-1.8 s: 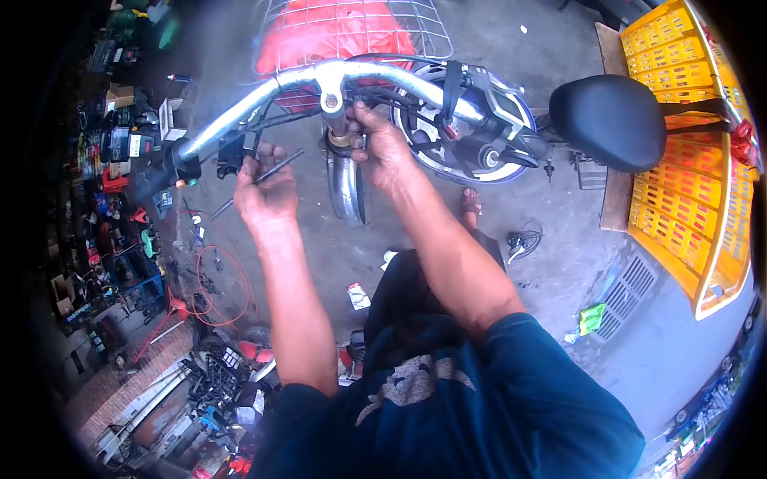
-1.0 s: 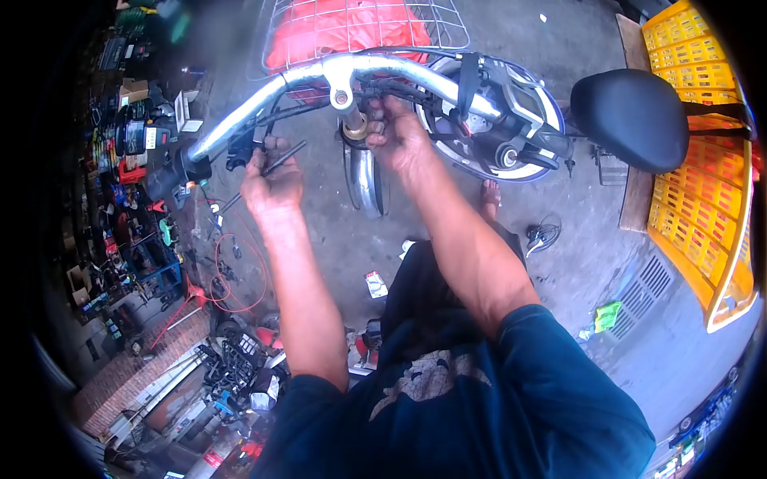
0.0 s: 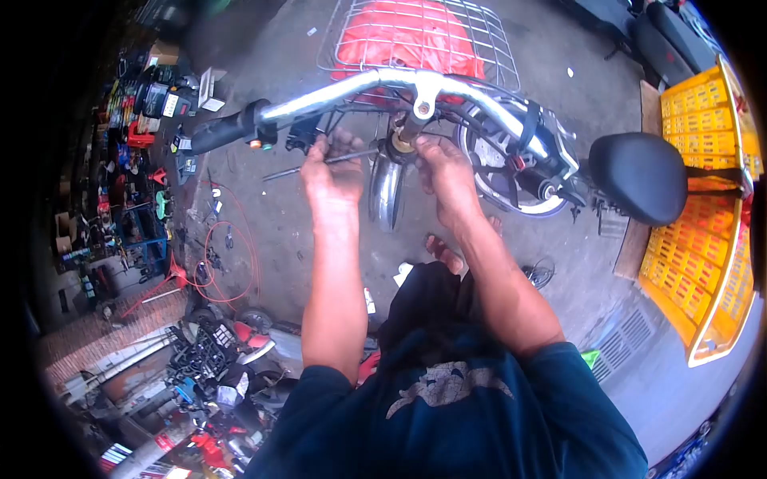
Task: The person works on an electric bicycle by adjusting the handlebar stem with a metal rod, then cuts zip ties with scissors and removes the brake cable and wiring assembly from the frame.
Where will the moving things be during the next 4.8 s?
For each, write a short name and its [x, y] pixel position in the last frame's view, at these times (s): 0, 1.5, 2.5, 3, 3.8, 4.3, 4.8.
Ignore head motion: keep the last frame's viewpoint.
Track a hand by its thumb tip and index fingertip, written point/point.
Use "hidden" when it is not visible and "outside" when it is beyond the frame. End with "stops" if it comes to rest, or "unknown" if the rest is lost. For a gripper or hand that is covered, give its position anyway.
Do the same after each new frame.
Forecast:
metal T-handle socket wrench: [321, 163] [256, 248] [209, 204] [248, 187] [249, 190] [235, 189] [235, 189]
large black-handled scissors: hidden [229, 239] [229, 239] [229, 239] [231, 239] [207, 222] [181, 225]
left hand: [316, 142]/[324, 137] [265, 272]/[268, 270] [217, 268]/[220, 268] [233, 246]/[230, 245] [232, 242]/[231, 245] [206, 229]/[208, 225] [175, 238]/[182, 229]
right hand: [418, 141]/[413, 145] [258, 266]/[257, 269] [208, 211]/[208, 212] [244, 194]/[246, 192] [245, 198]/[249, 195] [212, 210]/[216, 201] [186, 220]/[193, 217]

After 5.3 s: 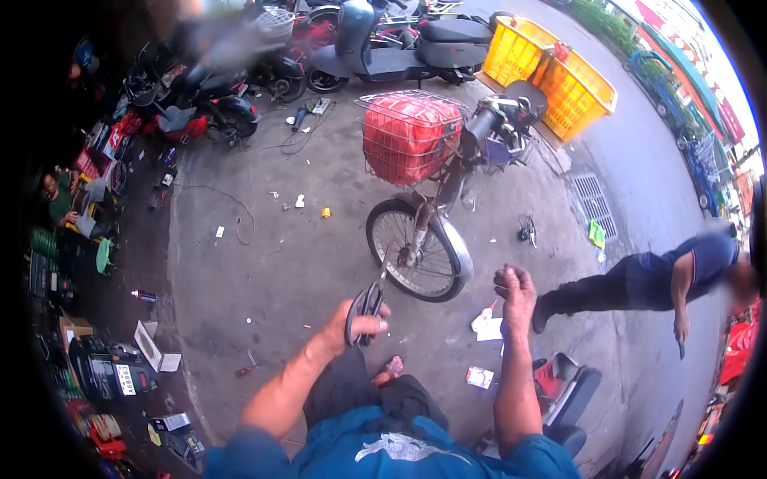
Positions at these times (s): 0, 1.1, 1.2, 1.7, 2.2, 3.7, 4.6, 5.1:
large black-handled scissors: [372, 299] [453, 101] [458, 101] [464, 103] [445, 81] [396, 89] [418, 63] [415, 66]
black brake lever with cable: hidden [464, 147] [469, 147] [458, 152] [467, 162] [405, 123] [432, 79] [423, 84]
left hand: [382, 327]/[384, 314] [468, 102]/[468, 111] [472, 103]/[472, 111] [473, 109]/[470, 116] [430, 91]/[431, 90] [408, 95]/[409, 98] [425, 59]/[426, 69] [429, 73]/[424, 78]
right hand: [509, 270]/[506, 267] [496, 99]/[493, 101] [499, 99]/[490, 102] [495, 100]/[486, 103] [495, 124]/[497, 126] [451, 115]/[446, 115] [491, 132]/[490, 133] [483, 127]/[480, 133]

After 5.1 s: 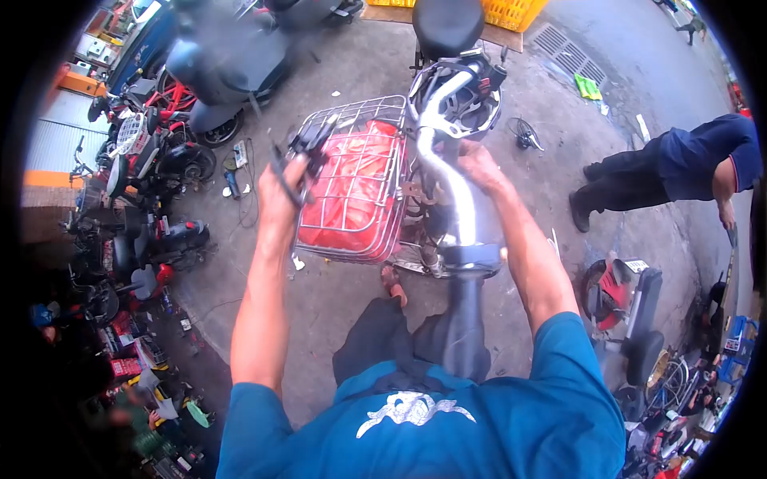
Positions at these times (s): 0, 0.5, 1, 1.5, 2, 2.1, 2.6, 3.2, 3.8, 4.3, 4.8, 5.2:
large black-handled scissors: [276, 156] [289, 219] [274, 201] [262, 256] [348, 251] [352, 258] [443, 302] [483, 304] [466, 276] [517, 232] [443, 208] [441, 187]
black brake lever with cable: [309, 144] [308, 195] [298, 188] [451, 246] stops
left hand: [302, 156]/[302, 164] [309, 203]/[306, 211] [299, 200]/[294, 208] [295, 237]/[280, 238] [377, 243]/[353, 236] [382, 251]/[361, 243] [453, 288]/[441, 277] [499, 322]/[475, 305] [486, 261]/[469, 267] [533, 227]/[515, 226] [452, 190]/[432, 193] [451, 174]/[438, 175]
right hand: [440, 153]/[437, 151] [461, 155]/[460, 151] [462, 149]/[457, 150] [455, 153]/[451, 153] [474, 151]/[467, 154] [461, 145]/[456, 155] [450, 153]/[446, 158] [442, 148]/[439, 150] [441, 150]/[435, 153] [444, 154]/[438, 158] [446, 164]/[441, 163] [443, 165]/[438, 166]

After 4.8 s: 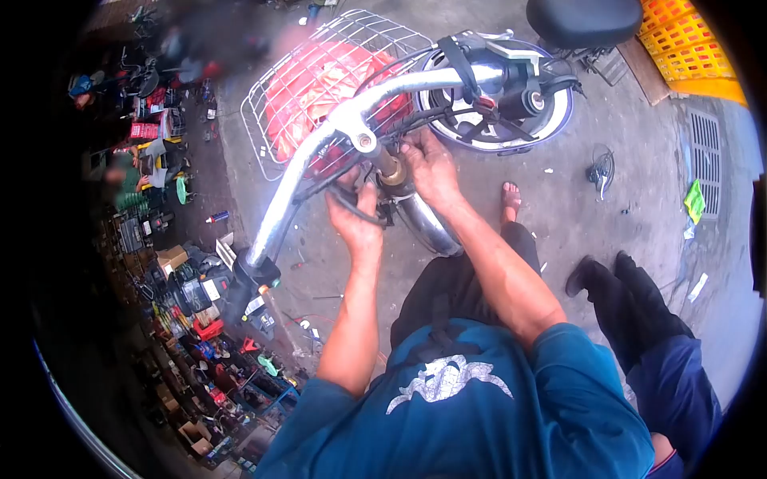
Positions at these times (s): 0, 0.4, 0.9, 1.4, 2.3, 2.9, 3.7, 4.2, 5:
large black-handled scissors: [344, 195] [352, 177] [333, 188] [339, 196] [391, 211] [386, 212] [394, 230] [396, 220] [405, 221]
left hand: [371, 185]/[349, 174] [374, 171]/[363, 162] [359, 178]/[348, 171] [364, 191]/[356, 187] [412, 227]/[410, 223] [409, 222]/[404, 224] [417, 250]/[408, 243] [422, 237]/[415, 229] [424, 231]/[413, 222]
right hand: [406, 150]/[406, 144] [398, 149]/[397, 145] [405, 146]/[407, 137] [410, 134]/[408, 131] [407, 135]/[407, 138] [405, 137]/[406, 142] [402, 137]/[398, 134] [383, 128]/[385, 128] [399, 139]/[396, 135]

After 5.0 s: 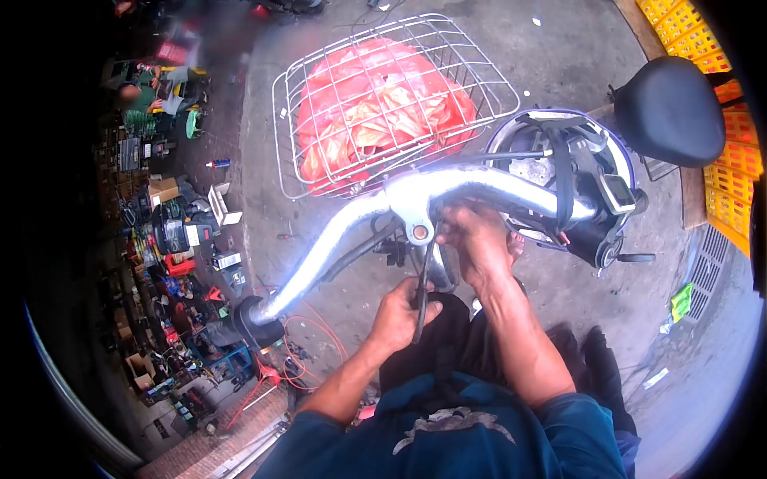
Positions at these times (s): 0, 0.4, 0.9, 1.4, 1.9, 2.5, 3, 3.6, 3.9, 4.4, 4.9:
large black-handled scissors: [423, 287] [402, 317] [418, 305] [428, 277] [432, 283] [453, 282] [448, 271] [441, 278] [429, 276] [418, 285] [433, 278]
left hand: [440, 306]/[430, 290] [419, 341]/[412, 321] [441, 330]/[435, 318] [441, 311]/[421, 303] [427, 310]/[412, 304] [442, 313]/[427, 306] [437, 298]/[425, 291] [431, 317]/[425, 312] [424, 302]/[419, 296] [440, 306]/[435, 303] [425, 321]/[412, 309]

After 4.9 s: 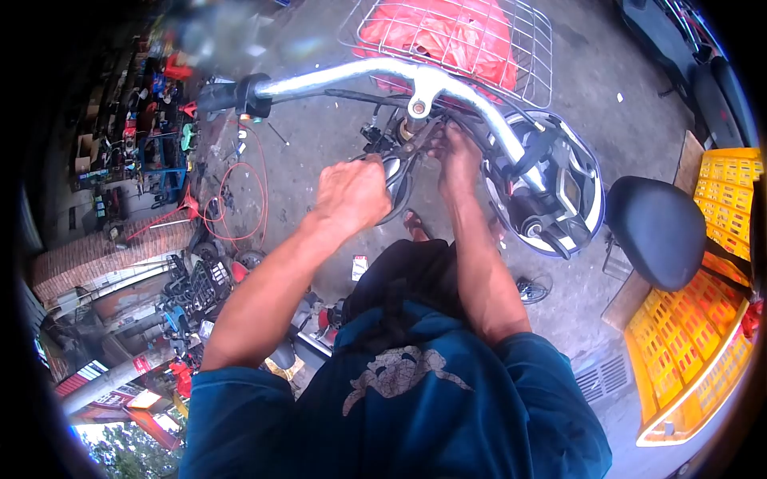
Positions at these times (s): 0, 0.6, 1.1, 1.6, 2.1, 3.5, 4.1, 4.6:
large black-handled scissors: [399, 162] [393, 154] [392, 153] [397, 147] [394, 161] [382, 155] [384, 150] [391, 145]
left hand: [371, 187]/[367, 175] [371, 170]/[368, 151] [366, 166]/[365, 151] [366, 167]/[370, 148] [363, 179]/[361, 169] [393, 179]/[376, 181] [401, 170]/[383, 175] [412, 164]/[384, 173]

